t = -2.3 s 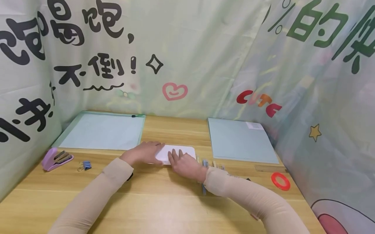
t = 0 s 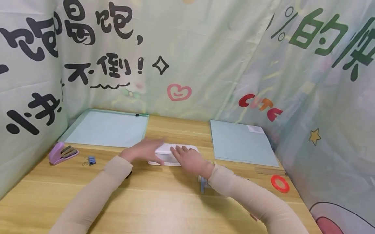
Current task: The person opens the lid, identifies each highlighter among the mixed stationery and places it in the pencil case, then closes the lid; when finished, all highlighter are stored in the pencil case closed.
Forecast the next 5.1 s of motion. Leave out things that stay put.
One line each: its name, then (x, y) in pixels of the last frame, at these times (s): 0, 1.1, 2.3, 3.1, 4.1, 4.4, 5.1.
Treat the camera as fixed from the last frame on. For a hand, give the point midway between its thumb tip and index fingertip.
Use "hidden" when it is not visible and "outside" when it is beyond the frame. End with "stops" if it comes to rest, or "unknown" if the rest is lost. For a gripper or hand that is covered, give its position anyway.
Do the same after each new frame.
grey and white highlighter: (210, 168) (210, 168) (210, 168) (207, 162) (178, 152) stops
left hand: (167, 151) (158, 153) stops
right hand: (179, 154) (183, 131) (214, 167) (214, 166) (185, 150) (193, 148) (209, 169)

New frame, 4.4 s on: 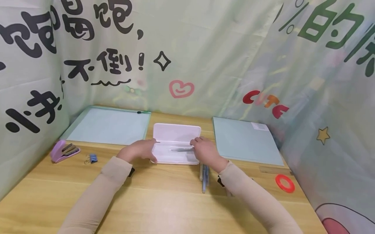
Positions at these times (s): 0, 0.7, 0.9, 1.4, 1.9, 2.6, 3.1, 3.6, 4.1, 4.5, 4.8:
light blue highlighter: (207, 174) (207, 171) (207, 170) (208, 169) (199, 152) (179, 149) stops
right hand: (196, 147) (211, 169) (212, 169) (212, 169) (204, 154) (184, 147) (183, 147) (189, 148) (207, 160) (211, 171) (212, 171)

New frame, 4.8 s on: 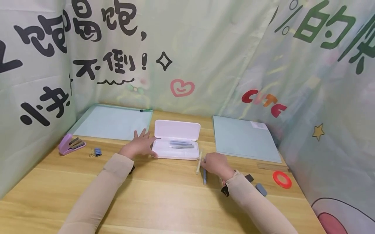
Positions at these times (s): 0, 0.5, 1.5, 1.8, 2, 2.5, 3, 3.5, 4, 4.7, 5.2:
periwinkle blue highlighter: (204, 171) (209, 164) (179, 147) (179, 146) (181, 145) stops
yellow highlighter: hidden hidden hidden hidden hidden hidden hidden (219, 171) (217, 170) (187, 142) (180, 147)
right hand: (210, 166) (210, 157) (179, 146) (180, 149) (184, 150) (206, 154) (217, 164) (223, 170) (221, 170) (192, 145) (184, 147)

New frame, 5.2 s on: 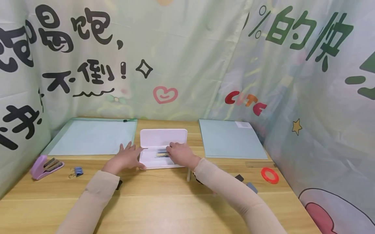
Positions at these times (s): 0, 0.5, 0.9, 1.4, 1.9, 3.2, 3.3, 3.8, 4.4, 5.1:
pale cream-green highlighter: (189, 172) (189, 172) (189, 172) (189, 172) (191, 169) (168, 156) stops
pink highlighter: (214, 188) (214, 188) (214, 188) (214, 188) (214, 188) (214, 188) (214, 188) (214, 188) (214, 188) (205, 182)
right hand: (171, 154) (172, 156) (181, 152) (198, 160) (196, 170) (181, 155) (178, 155) (176, 155) (192, 160) (211, 172)

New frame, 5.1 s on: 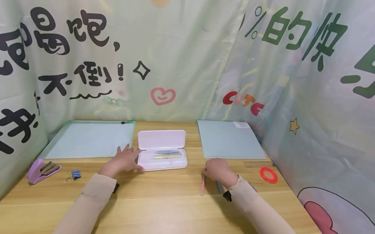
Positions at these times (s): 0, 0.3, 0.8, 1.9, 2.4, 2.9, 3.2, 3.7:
pink highlighter: (203, 183) (204, 183) (205, 173) (163, 153) (164, 152) stops
grey-blue highlighter: (220, 185) (220, 185) (220, 185) (220, 185) (220, 185) (220, 185) (221, 183) (215, 178)
right hand: (210, 173) (209, 176) (207, 173) (163, 153) (173, 153) (209, 163) (218, 172) (214, 172)

